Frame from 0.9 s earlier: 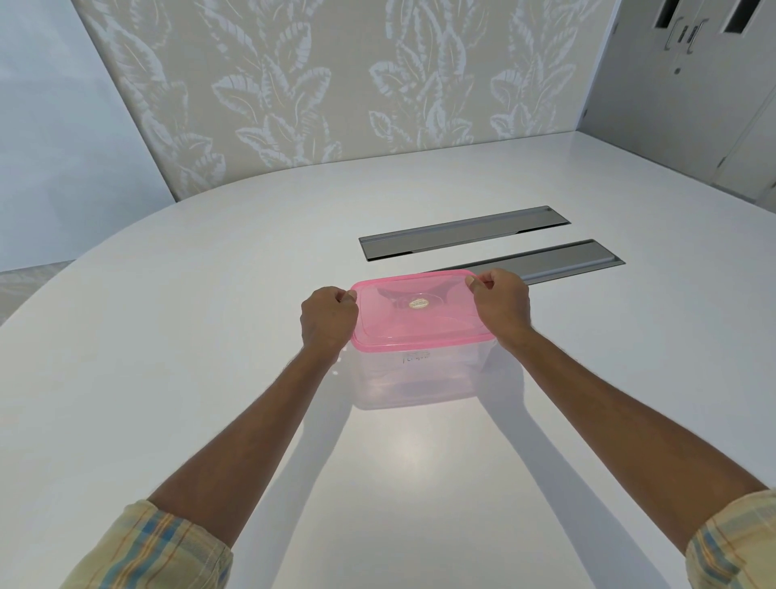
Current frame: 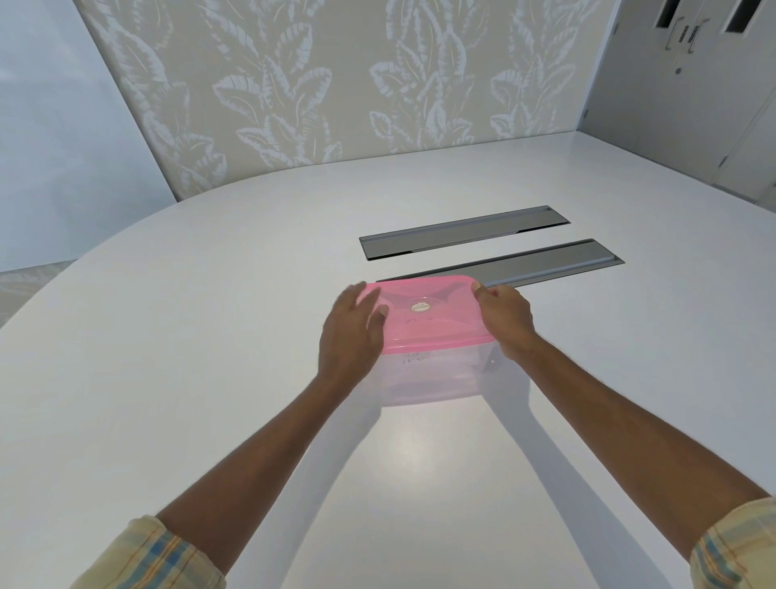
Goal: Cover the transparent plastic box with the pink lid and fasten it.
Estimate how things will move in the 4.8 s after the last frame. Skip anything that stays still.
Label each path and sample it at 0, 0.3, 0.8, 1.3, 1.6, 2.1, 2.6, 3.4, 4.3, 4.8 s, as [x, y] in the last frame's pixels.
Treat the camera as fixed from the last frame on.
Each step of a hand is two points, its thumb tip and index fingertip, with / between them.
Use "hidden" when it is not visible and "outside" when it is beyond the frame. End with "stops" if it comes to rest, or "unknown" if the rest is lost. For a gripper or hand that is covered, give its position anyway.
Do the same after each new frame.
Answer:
left hand: [379, 309]/[376, 292] [406, 363]/[392, 310] [403, 361]/[390, 314] [408, 361]/[394, 315] [408, 360]/[394, 315] [409, 361]/[394, 316] [410, 360]/[394, 315] [411, 362]/[392, 317] [387, 314]/[368, 296] [363, 275]/[359, 311]
right hand: [480, 282]/[484, 308] [475, 290]/[474, 283] [488, 351]/[480, 314] [500, 342]/[488, 319] [478, 346]/[487, 319] [469, 269]/[479, 319] [468, 275]/[493, 333] [506, 309]/[498, 305] [498, 287]/[509, 314] [452, 263]/[466, 292]

